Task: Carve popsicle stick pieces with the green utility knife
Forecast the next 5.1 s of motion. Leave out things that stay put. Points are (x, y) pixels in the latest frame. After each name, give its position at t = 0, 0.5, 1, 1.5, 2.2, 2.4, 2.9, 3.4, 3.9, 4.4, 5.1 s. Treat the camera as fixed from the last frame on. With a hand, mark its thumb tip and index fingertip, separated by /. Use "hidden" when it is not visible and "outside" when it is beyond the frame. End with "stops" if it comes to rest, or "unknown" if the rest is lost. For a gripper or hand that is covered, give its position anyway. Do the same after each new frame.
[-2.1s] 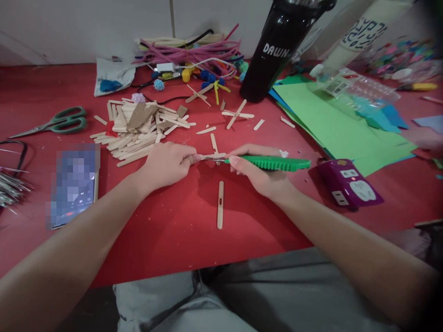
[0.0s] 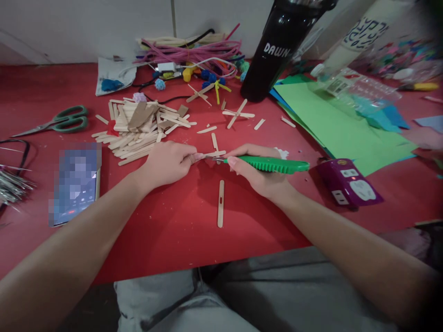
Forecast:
green utility knife: (263, 164) (264, 164) (271, 162) (268, 151) (264, 160) (262, 161) (260, 172) (265, 174) (261, 175) (261, 182) (258, 180)
right hand: (229, 159)/(228, 161) (230, 159)/(228, 161) (237, 156)/(234, 164) (235, 151)/(236, 153) (231, 156)/(230, 149) (229, 158)/(228, 151) (229, 162)/(228, 160) (227, 165)/(221, 160) (226, 163)/(219, 158) (226, 168)/(220, 163) (225, 168)/(219, 163)

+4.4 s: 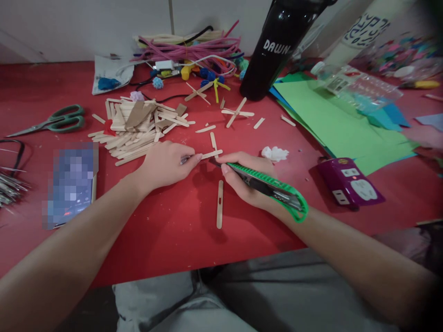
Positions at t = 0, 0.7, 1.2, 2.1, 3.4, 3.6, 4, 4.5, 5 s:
green utility knife: (260, 183) (257, 180) (257, 178) (256, 179) (255, 179) (252, 176) (251, 176) (255, 181) (251, 176)

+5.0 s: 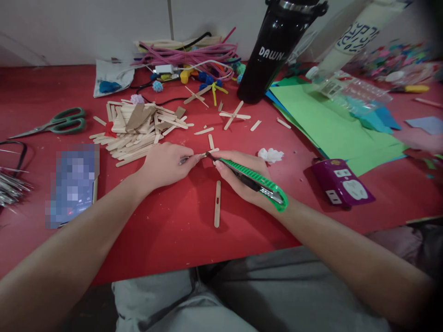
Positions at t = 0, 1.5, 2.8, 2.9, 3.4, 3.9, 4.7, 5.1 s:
green utility knife: (247, 176) (246, 182) (245, 181) (246, 181) (246, 185) (248, 180) (247, 184) (245, 180)
right hand: (220, 167)/(212, 157) (220, 171)/(210, 163) (219, 171)/(209, 161) (218, 171)/(209, 162) (219, 173)/(209, 166) (220, 169)/(211, 160) (218, 172)/(208, 165) (219, 170)/(208, 161)

